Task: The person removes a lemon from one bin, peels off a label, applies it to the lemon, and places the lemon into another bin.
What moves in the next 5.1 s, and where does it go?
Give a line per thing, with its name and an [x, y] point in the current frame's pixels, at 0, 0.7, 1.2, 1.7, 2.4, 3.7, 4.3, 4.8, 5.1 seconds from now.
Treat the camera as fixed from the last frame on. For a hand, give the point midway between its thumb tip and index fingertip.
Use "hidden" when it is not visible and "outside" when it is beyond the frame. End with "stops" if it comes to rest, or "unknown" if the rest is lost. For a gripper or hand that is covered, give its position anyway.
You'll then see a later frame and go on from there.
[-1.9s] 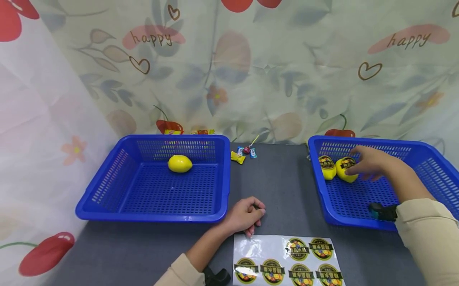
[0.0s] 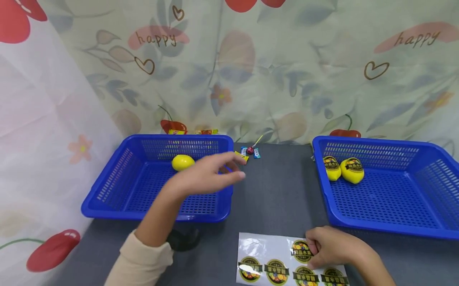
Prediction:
yellow lemon: [183, 163] [184, 171] [188, 169] [207, 156] [260, 197] [270, 211] stops
round black and gold label: [302, 251] [302, 251] [302, 251] [302, 251] [302, 251] [292, 255] [289, 252] stops
white sheet of labels: [290, 261] [290, 261] [290, 261] [290, 261] [290, 261] [280, 266] stops
left hand: [245, 170] [194, 171] [197, 168] [217, 159] [267, 194] [277, 206] [282, 245] [282, 247] [283, 251]
right hand: [309, 257] [308, 257] [308, 257] [308, 256] [308, 256] [299, 260] [295, 257] stops

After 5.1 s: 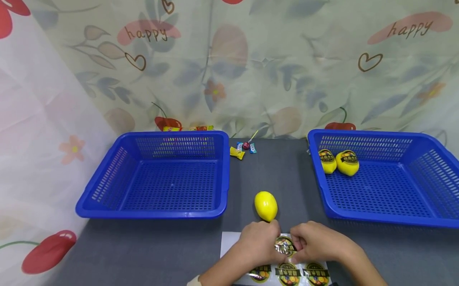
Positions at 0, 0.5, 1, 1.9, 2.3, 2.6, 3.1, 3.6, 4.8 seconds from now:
round black and gold label: [285, 246] [284, 246] [284, 246] [285, 246] [283, 225] [271, 204] [267, 201] stops
left hand: [280, 246] [270, 243] [274, 242] [278, 241] [275, 221] [266, 200] [263, 198] stops
right hand: [292, 252] [290, 249] [283, 242] [285, 239] [289, 238] [283, 216] [276, 193] [269, 191] [266, 192]

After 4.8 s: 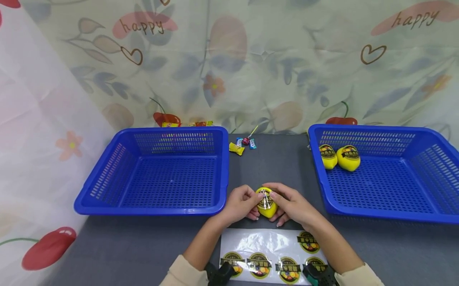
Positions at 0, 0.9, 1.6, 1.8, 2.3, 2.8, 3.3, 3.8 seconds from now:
yellow lemon: [266, 203] [266, 202] [269, 201] [269, 201] [269, 200] [268, 198] [271, 195] hidden
round black and gold label: [265, 199] [266, 198] [270, 196] [270, 196] [270, 194] [269, 193] [273, 192] hidden

